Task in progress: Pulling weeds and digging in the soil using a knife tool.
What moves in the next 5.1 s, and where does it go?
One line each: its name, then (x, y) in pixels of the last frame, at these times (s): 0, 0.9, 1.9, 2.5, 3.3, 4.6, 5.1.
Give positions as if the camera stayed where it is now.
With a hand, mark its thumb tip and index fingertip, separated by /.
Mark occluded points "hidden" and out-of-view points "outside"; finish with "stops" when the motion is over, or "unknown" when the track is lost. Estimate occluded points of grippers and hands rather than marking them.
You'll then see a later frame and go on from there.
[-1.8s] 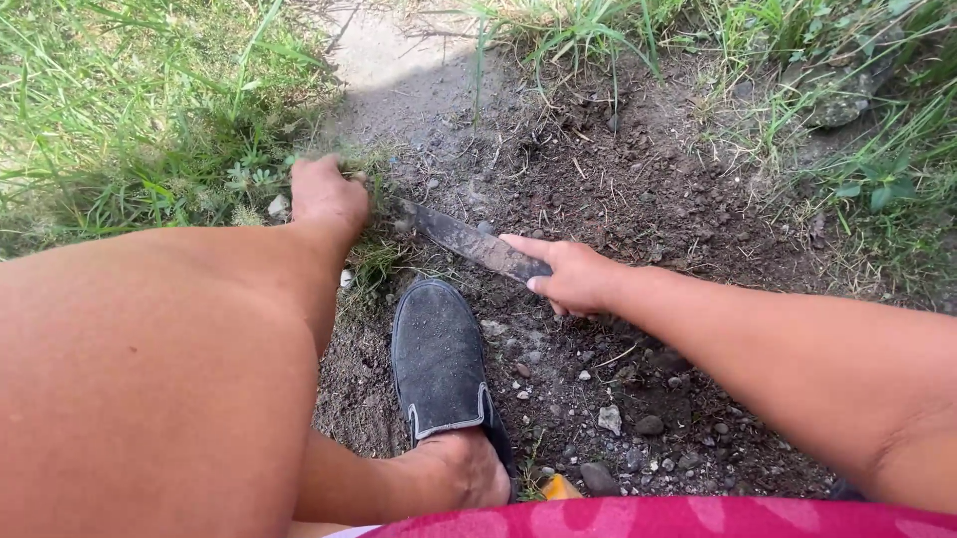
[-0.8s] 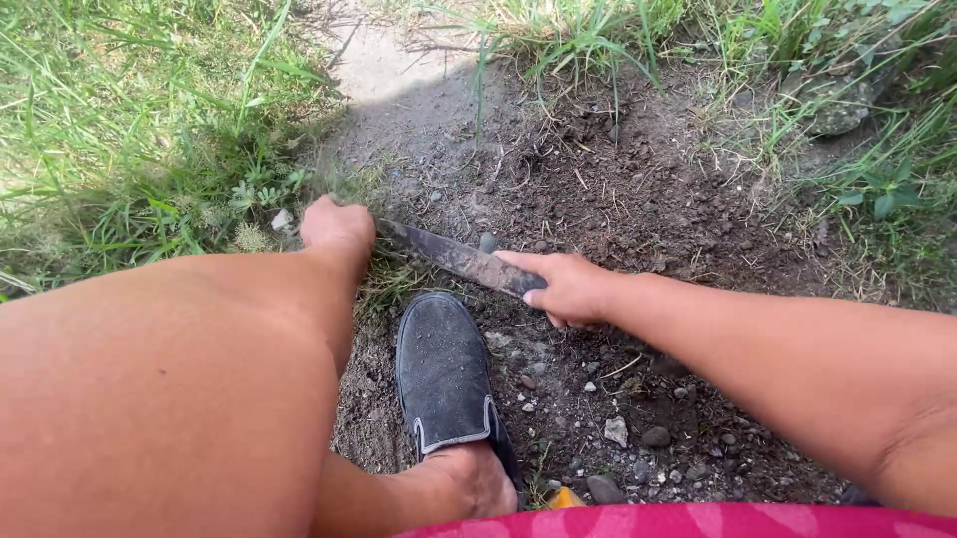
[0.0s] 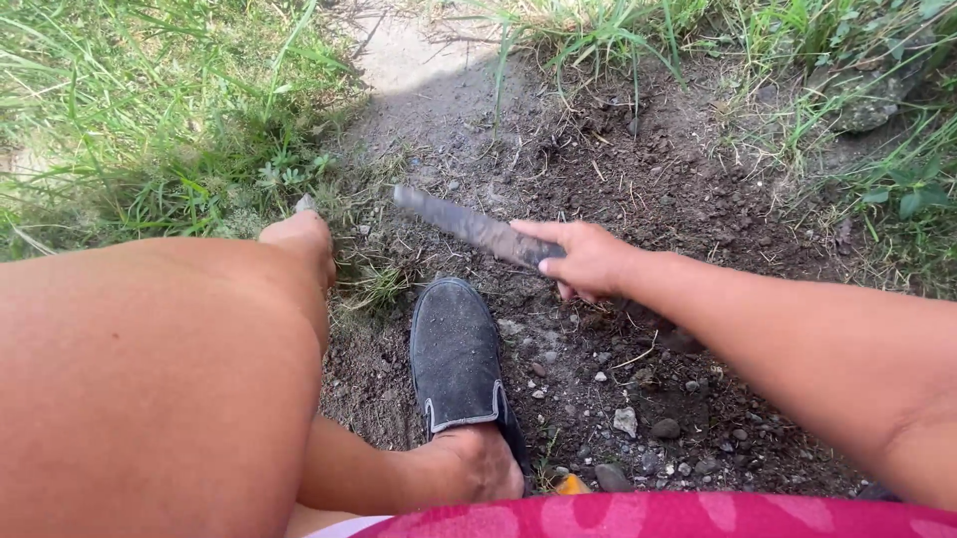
machete knife with dark wrapped handle: (547, 259) (544, 260) (557, 252) (576, 242) (615, 252) outside outside
clump of grassy weeds: (351, 236) (372, 240) (375, 228) (385, 205) (438, 242) outside outside
left hand: (370, 230)/(353, 226) (384, 244)/(363, 244) (355, 217)/(341, 206) (413, 243)/(377, 224) (419, 295)/(454, 225) outside outside
right hand: (545, 267)/(515, 216) (541, 270)/(507, 224) (552, 267)/(527, 218) (566, 252)/(558, 202) (600, 262)/(589, 244) outside outside

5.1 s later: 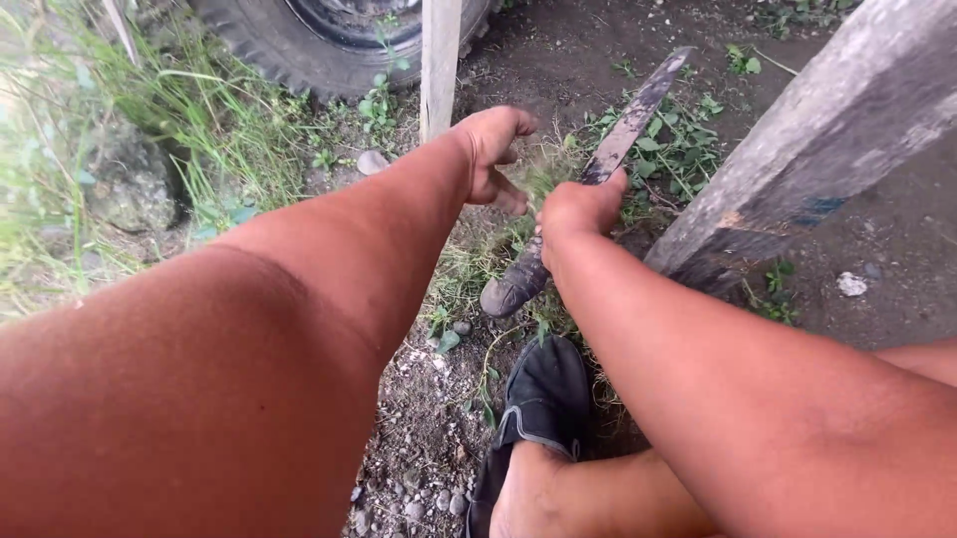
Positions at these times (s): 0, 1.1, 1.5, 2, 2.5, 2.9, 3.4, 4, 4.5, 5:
machete knife with dark wrapped handle: (589, 182) (413, 290) (443, 291) (430, 326) (456, 305) (450, 311) (439, 310) (451, 287) (436, 320) (436, 298)
clump of grassy weeds: (547, 170) (497, 216) stops
left hand: (532, 124)/(530, 141) (331, 294)/(366, 265) (341, 245)/(341, 242) (292, 233)/(286, 246) (291, 257)/(277, 265) (357, 255)/(368, 245) (334, 231)/(329, 218) (295, 266)/(291, 270) (291, 265)/(282, 237) (290, 249)/(282, 245)
right hand: (572, 199)/(612, 174) (403, 288)/(396, 275) (427, 291)/(434, 267) (424, 338)/(422, 290) (438, 317)/(450, 271) (441, 323)/(445, 275) (430, 320)/(429, 274) (436, 307)/(440, 263) (428, 332)/(425, 301) (424, 315)/(421, 268)

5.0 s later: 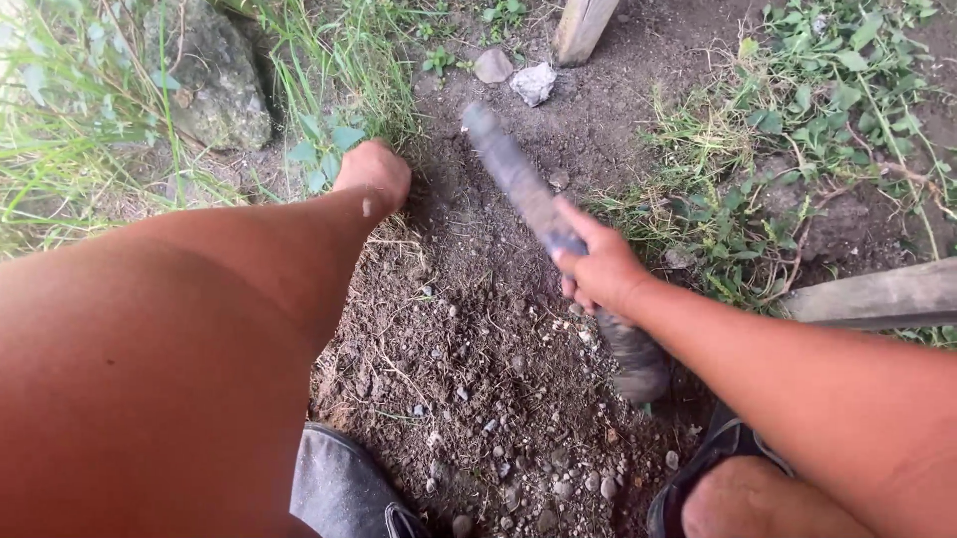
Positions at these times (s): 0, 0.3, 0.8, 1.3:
machete knife with dark wrapped handle: (567, 248) (550, 282) (547, 308) (557, 319)
left hand: (395, 174)/(385, 169) (429, 188)/(399, 172) (345, 215)/(339, 211) (412, 244)/(403, 211)
right hand: (553, 268)/(549, 210) (541, 294)/(524, 236) (545, 313)/(534, 250) (551, 338)/(526, 282)

